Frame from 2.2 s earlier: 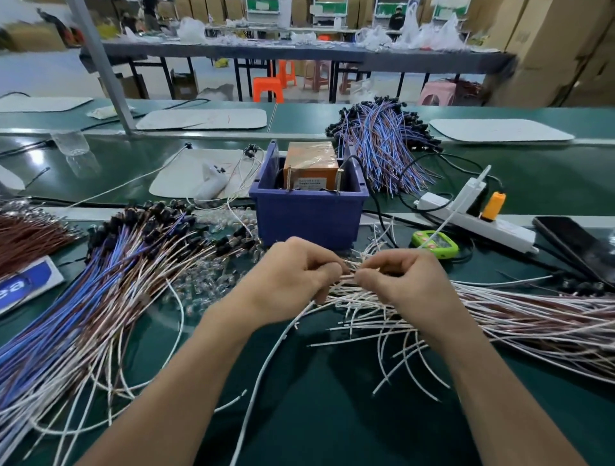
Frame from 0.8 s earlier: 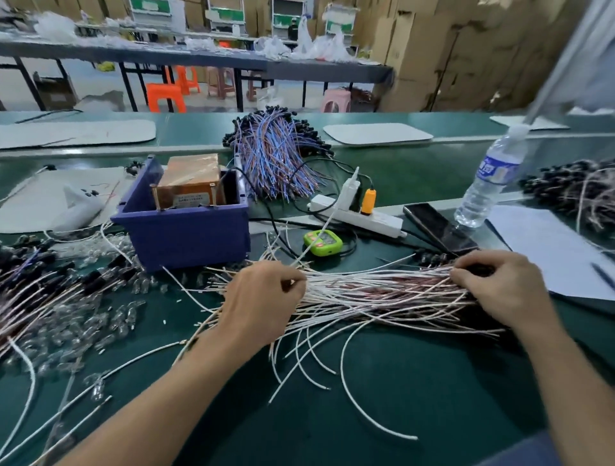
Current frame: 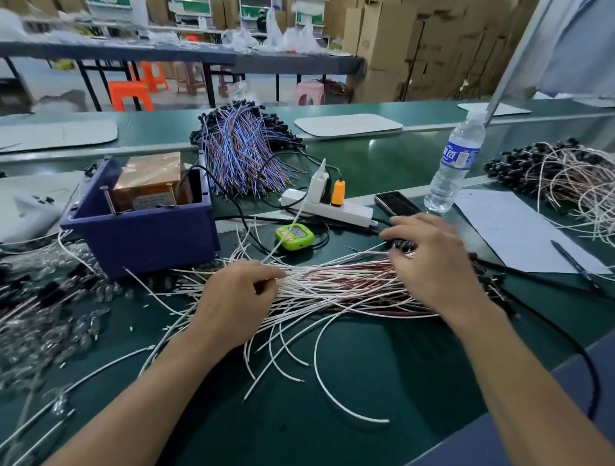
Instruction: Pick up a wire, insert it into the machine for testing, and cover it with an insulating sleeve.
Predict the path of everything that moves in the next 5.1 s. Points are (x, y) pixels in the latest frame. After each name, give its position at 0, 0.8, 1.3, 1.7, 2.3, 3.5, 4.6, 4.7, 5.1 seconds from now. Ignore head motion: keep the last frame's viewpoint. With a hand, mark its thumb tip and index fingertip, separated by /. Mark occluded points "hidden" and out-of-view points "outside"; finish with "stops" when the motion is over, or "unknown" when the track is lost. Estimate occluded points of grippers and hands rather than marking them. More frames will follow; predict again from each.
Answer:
white and brown wire with black connector: hidden hidden hidden hidden (0, 332) (164, 279) (145, 307) (155, 290) (181, 267)
left hand: (274, 279)/(287, 271) (271, 256)/(275, 239) outside/(26, 269) outside outside (85, 304)/(95, 294) (116, 312)/(133, 296) (112, 304)/(121, 286) (70, 291)/(62, 279)
right hand: (389, 252)/(380, 233) (286, 254)/(287, 270) (37, 283)/(3, 281) outside (82, 321)/(38, 317) (224, 242)/(229, 262) (133, 314)/(106, 304) (146, 292)/(132, 293) (181, 286)/(161, 263)

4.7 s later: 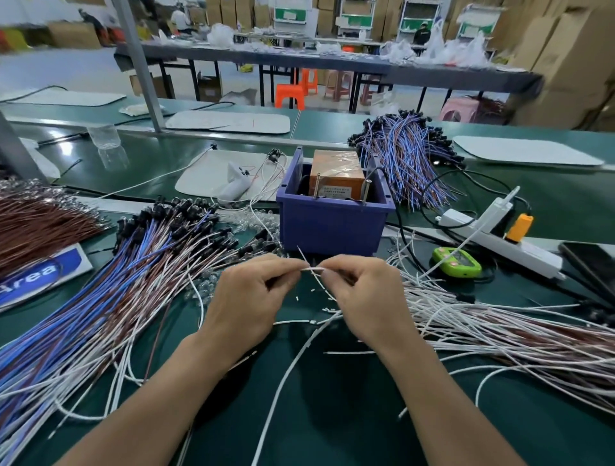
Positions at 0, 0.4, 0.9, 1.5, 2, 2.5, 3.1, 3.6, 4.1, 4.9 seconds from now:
white and brown wire with black connector: (332, 273) (359, 260) (332, 290) (349, 324) (353, 329) (346, 332) (346, 337) (341, 339) (347, 358) (343, 331)
left hand: (297, 272)/(307, 260) (272, 251)/(275, 241) (297, 266)/(301, 260) (292, 258)/(302, 268) (285, 264)/(302, 264) (295, 253)/(302, 244) (298, 271)/(301, 259) (286, 262)/(288, 254) (307, 279)/(313, 271) (261, 247)/(277, 254)
right hand: (324, 271)/(314, 269) (350, 277)/(339, 250) (300, 269)/(301, 290) (400, 269)/(393, 268) (395, 261)/(391, 267) (356, 267)/(350, 279) (346, 271)/(345, 281) (354, 270)/(348, 274) (320, 279)/(321, 279) (338, 257)/(335, 269)

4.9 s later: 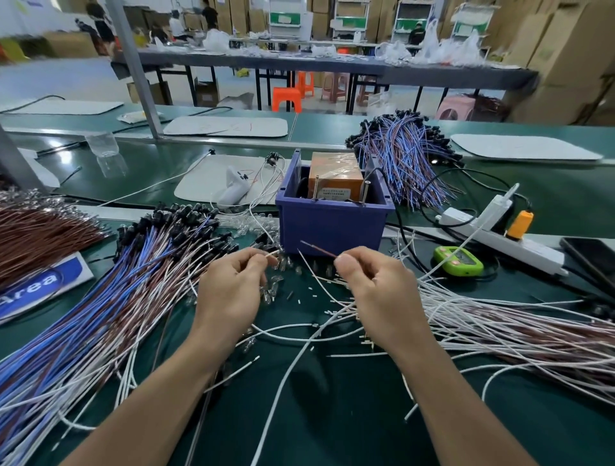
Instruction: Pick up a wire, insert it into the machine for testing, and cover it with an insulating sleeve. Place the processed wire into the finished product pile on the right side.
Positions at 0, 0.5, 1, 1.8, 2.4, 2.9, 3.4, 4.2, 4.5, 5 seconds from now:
white and brown wire with black connector: (346, 333) (357, 276) (366, 272) (369, 278) (353, 291) (365, 267) (476, 307) (544, 324) hidden hidden
left hand: (261, 251)/(277, 257) (299, 201)/(297, 201) (301, 196)/(301, 201) (284, 189)/(283, 204) (308, 220)/(302, 225) (332, 261)/(350, 269) (405, 287)/(409, 304) (476, 327)/(489, 324) (442, 309)/(449, 299) (194, 278)/(189, 240)
right hand: (339, 259)/(336, 271) (392, 197)/(384, 203) (397, 201)/(393, 207) (403, 218)/(396, 228) (374, 245)/(360, 258) (375, 227)/(378, 247) (524, 282)/(581, 318) outside (489, 309)/(474, 302) (211, 261)/(199, 248)

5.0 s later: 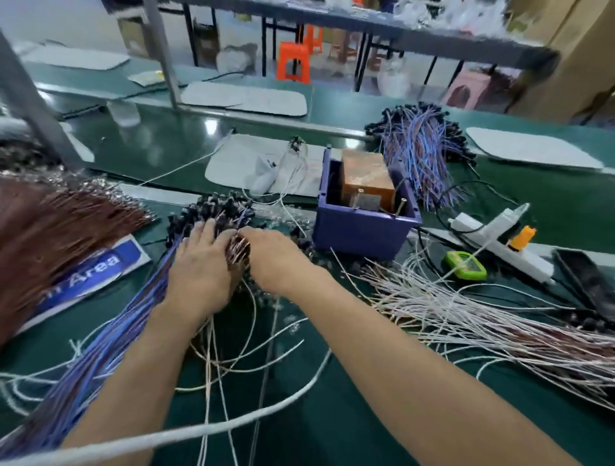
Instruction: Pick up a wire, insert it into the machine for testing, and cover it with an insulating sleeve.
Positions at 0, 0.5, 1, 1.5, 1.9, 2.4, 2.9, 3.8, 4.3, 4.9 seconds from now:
white and brown wire with black connector: hidden hidden hidden (262, 220) (342, 221) (408, 242) (394, 253) (385, 258) (374, 277) (384, 288)
left hand: (237, 267)/(230, 231) (229, 266)/(233, 245) (256, 260)/(260, 246) (265, 227)/(266, 238) (284, 230)/(288, 232) (407, 241)/(406, 243) (330, 253)/(334, 248) (322, 218)/(335, 218) (342, 212)/(347, 216) (350, 207)/(351, 214)
right hand: (258, 256)/(244, 242) (252, 240)/(243, 244) (280, 236)/(267, 240) (293, 209)/(288, 218) (400, 215)/(397, 227) (412, 256)/(397, 248) (418, 252)/(413, 248) (404, 249)/(392, 254) (402, 231)/(407, 230) (405, 225)/(408, 228)

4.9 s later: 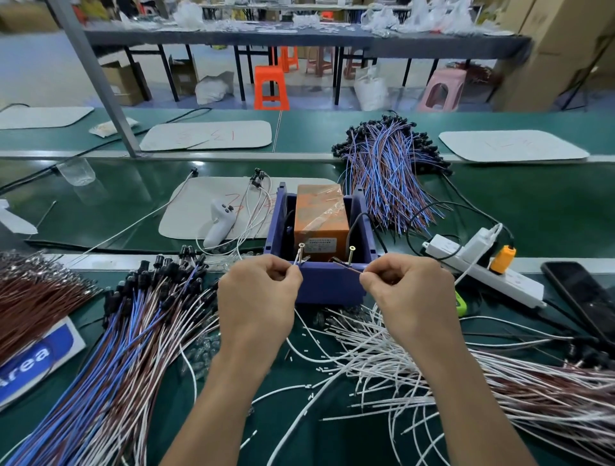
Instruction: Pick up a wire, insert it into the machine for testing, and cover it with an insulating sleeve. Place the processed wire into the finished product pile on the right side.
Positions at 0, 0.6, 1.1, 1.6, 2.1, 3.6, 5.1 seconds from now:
white and brown wire with black connector: (341, 358) (341, 358) (339, 359) (335, 362) (336, 340) (344, 326) (527, 343)
left hand: (296, 263)/(297, 272) (298, 264)/(300, 273) (299, 263)/(301, 272) (283, 256)/(286, 270) (208, 274)/(219, 281) (307, 321)/(311, 337) (479, 343)/(486, 325)
right hand: (361, 276)/(363, 281) (362, 270)/(365, 277) (363, 267)/(366, 275) (356, 281)/(363, 288) (367, 326)/(366, 337) (377, 324)/(384, 342) (614, 329)/(575, 315)

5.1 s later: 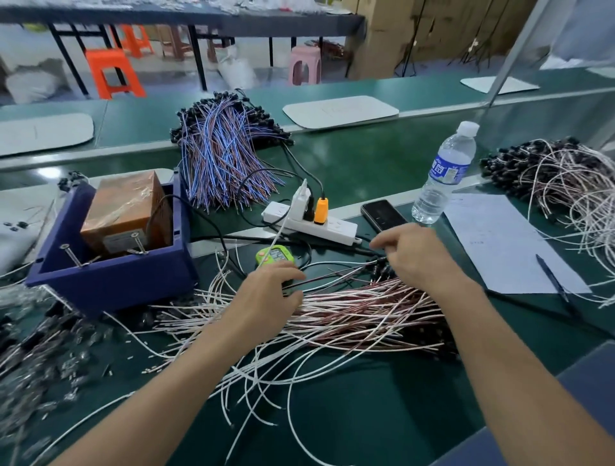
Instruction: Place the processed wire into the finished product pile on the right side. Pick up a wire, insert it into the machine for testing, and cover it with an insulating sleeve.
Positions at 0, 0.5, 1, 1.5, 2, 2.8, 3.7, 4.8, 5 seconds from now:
white and brown wire with black connector: (338, 276) (334, 289) hidden hidden hidden hidden hidden hidden hidden
white and brown wire with black connector: hidden hidden hidden hidden hidden hidden outside (165, 340) (164, 335)
left hand: (300, 289)/(306, 271) (301, 290)/(307, 279) (299, 301)/(290, 298) (213, 302)/(227, 282) outside outside outside (152, 340)/(158, 334) (143, 344)/(147, 333)
right hand: (392, 244)/(368, 242) (373, 271)/(368, 276) (329, 284)/(334, 300) (262, 297)/(252, 301) (17, 366)/outside outside outside (162, 333)/(176, 353) (173, 323)/(182, 337)

